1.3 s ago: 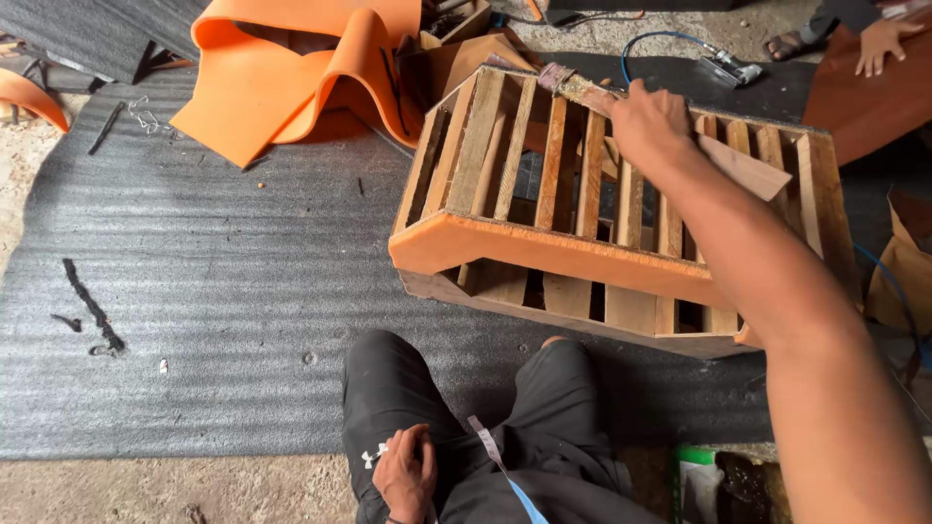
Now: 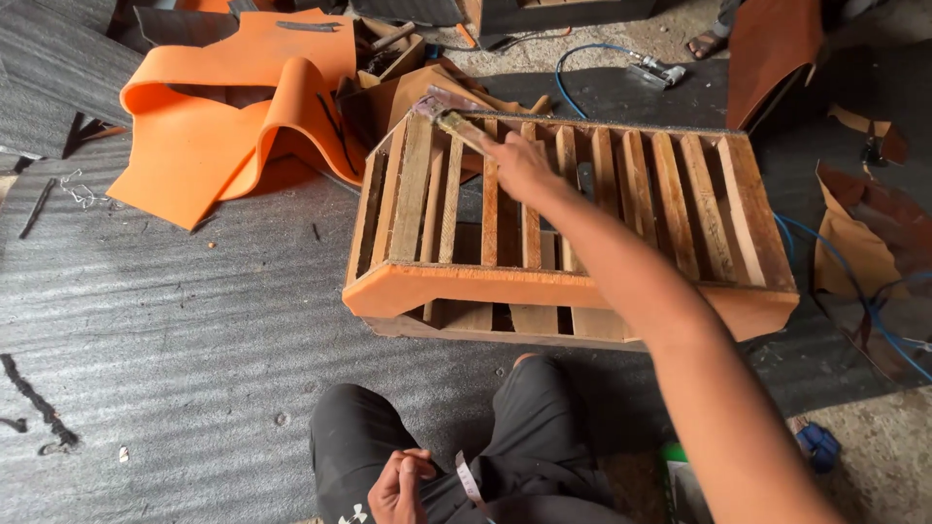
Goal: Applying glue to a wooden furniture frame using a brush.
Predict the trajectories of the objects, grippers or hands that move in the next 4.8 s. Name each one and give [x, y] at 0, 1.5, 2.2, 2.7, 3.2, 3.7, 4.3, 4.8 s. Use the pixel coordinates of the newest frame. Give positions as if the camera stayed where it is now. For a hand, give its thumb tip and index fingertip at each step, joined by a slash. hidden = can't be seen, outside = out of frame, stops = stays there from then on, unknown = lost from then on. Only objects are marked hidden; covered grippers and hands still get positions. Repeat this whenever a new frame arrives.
glue brush with long wooden handle: [517, 163] [532, 130] [534, 141] [541, 154] [533, 139] [582, 227] [609, 248] [606, 195]
left hand: [407, 459]/[424, 473] [381, 458]/[387, 448] outside outside unknown
right hand: [502, 177]/[482, 140] [531, 150]/[501, 120] [539, 157]/[516, 123] [540, 169]/[521, 139] [530, 152]/[505, 125] [570, 239]/[541, 206] [601, 238]/[547, 227] [587, 194]/[544, 163]

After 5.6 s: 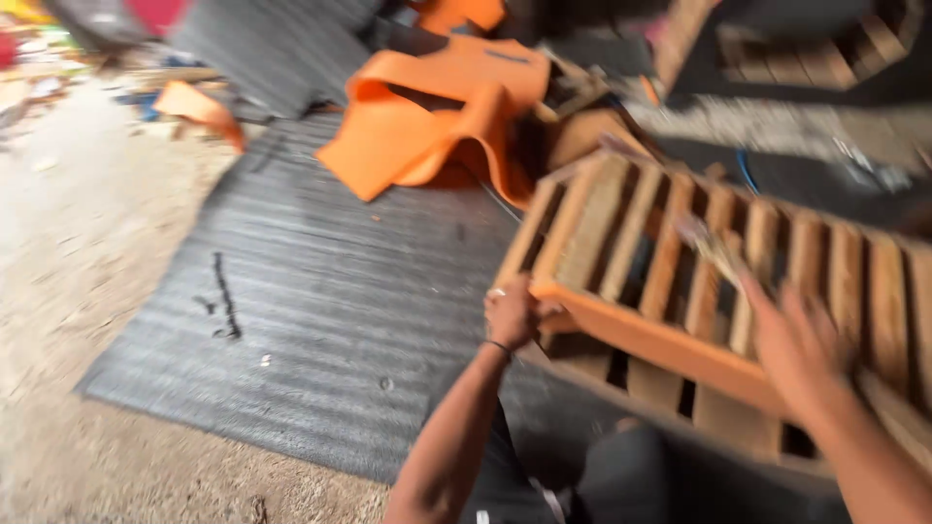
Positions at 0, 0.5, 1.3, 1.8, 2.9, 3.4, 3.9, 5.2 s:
glue brush with long wooden handle: [786, 327] [859, 451] outside outside hidden hidden outside outside
left hand: [555, 309]/[530, 282] [557, 301]/[526, 276] [522, 302]/[502, 269] [496, 282]/[480, 271] [496, 316]/[470, 297] [506, 315]/[476, 300] [514, 324]/[488, 306] [504, 302]/[496, 282]
right hand: [778, 317]/[748, 279] [863, 495]/[853, 443] outside outside unknown

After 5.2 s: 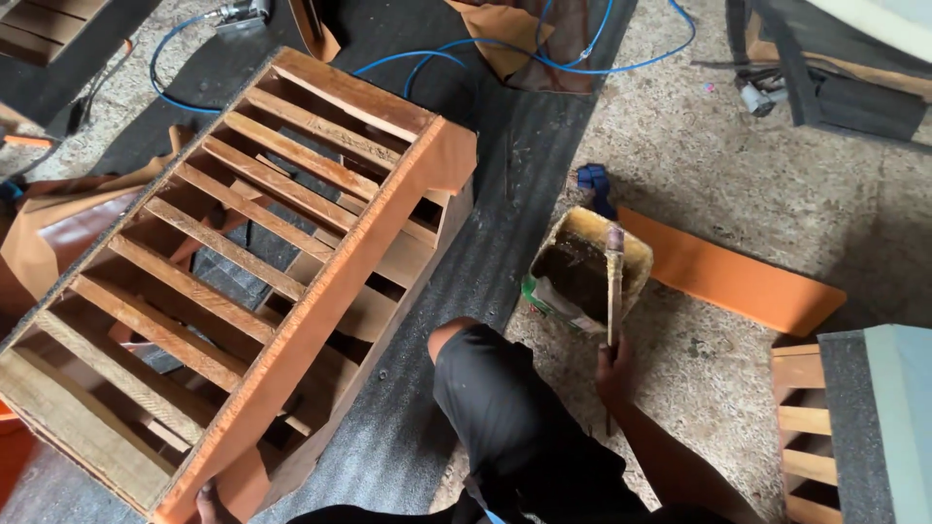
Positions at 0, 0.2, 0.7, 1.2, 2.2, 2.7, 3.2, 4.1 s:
glue brush with long wooden handle: [613, 323] [607, 329] [579, 336] [576, 326] [589, 316] [596, 312] [593, 329] [608, 337]
left hand: [217, 464]/[186, 470] [220, 466]/[191, 478] [206, 484]/[176, 522] outside outside outside outside [259, 477]/[229, 467]
right hand: [601, 345]/[614, 335] [606, 342]/[597, 343] [574, 341]/[573, 337] [574, 337]/[568, 336] [576, 324]/[574, 329] [588, 324]/[585, 328] [603, 362]/[599, 365] [596, 372]/[607, 364]

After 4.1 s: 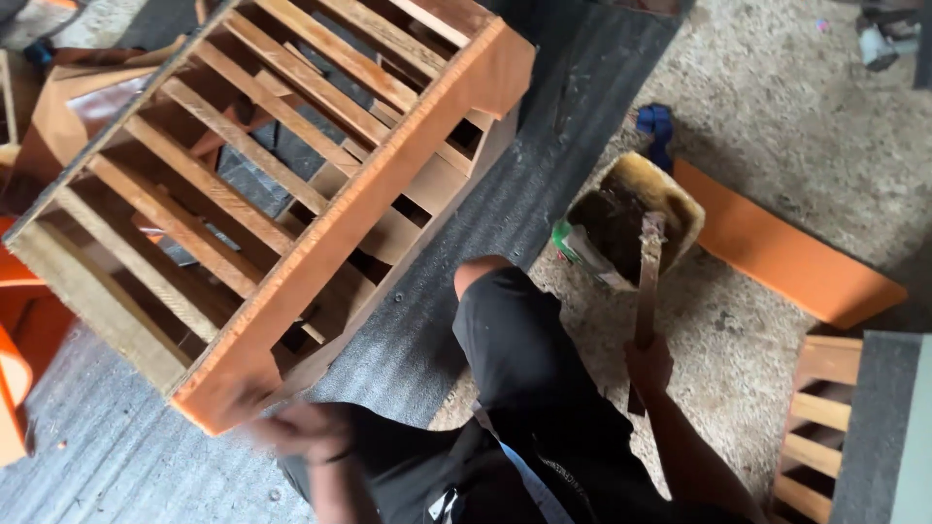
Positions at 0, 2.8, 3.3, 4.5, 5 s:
glue brush with long wooden handle: [645, 310] hidden [644, 305] [623, 224] [341, 310]
left hand: [284, 395]/[257, 381] [144, 416]/[130, 420] [154, 348]/[165, 339] [177, 373]/[172, 368] [164, 372]/[170, 380]
right hand: [625, 344]/[638, 337] [504, 264]/[500, 259] [618, 278]/[616, 271] [626, 275]/[609, 249] [376, 315]/[333, 295]

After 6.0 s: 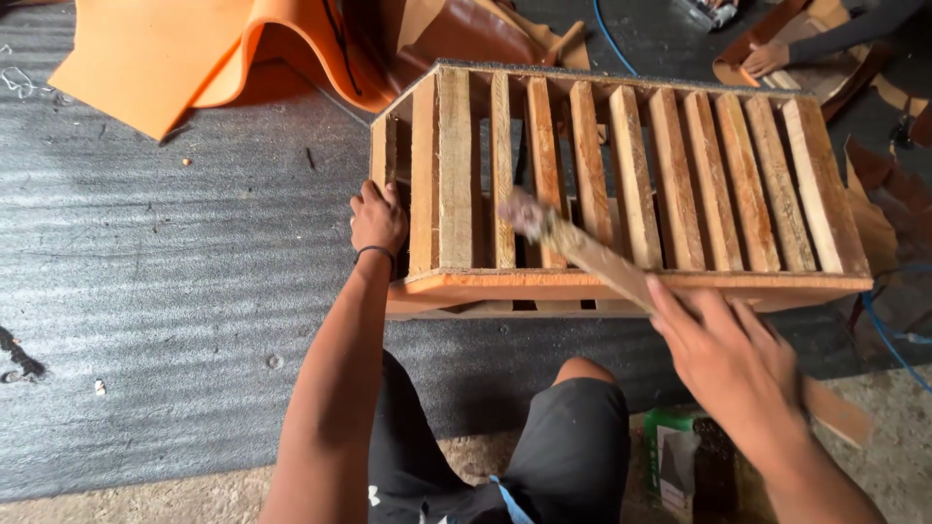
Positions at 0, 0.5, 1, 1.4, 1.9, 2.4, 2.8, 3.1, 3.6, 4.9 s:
glue brush with long wooden handle: [677, 309] [687, 303] [678, 280] [674, 245] [664, 198] [692, 329] [685, 310] [686, 367] [655, 364] [629, 330]
right hand: [663, 331]/[657, 285] [661, 306]/[649, 257] [655, 276]/[642, 230] [661, 229]/[631, 180] [637, 190]/[624, 154] [699, 344]/[669, 288] [669, 320]/[650, 268] [677, 392]/[655, 332] [656, 390]/[632, 340] [624, 361]/[616, 316]

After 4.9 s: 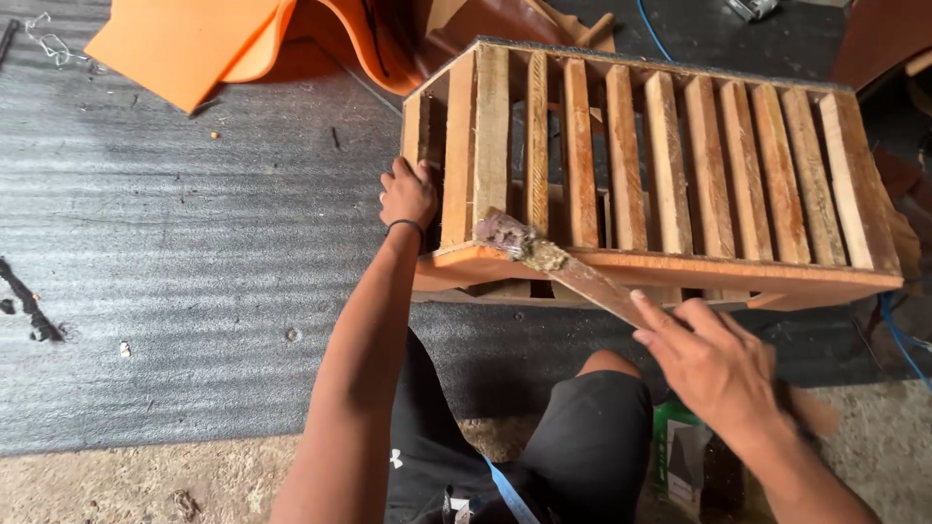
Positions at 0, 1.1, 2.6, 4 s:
glue brush with long wooden handle: [651, 314] [663, 238] [640, 266] [656, 263]
right hand: [643, 345]/[639, 299] [656, 267]/[625, 220] [613, 273]/[598, 227] [623, 257]/[613, 210]

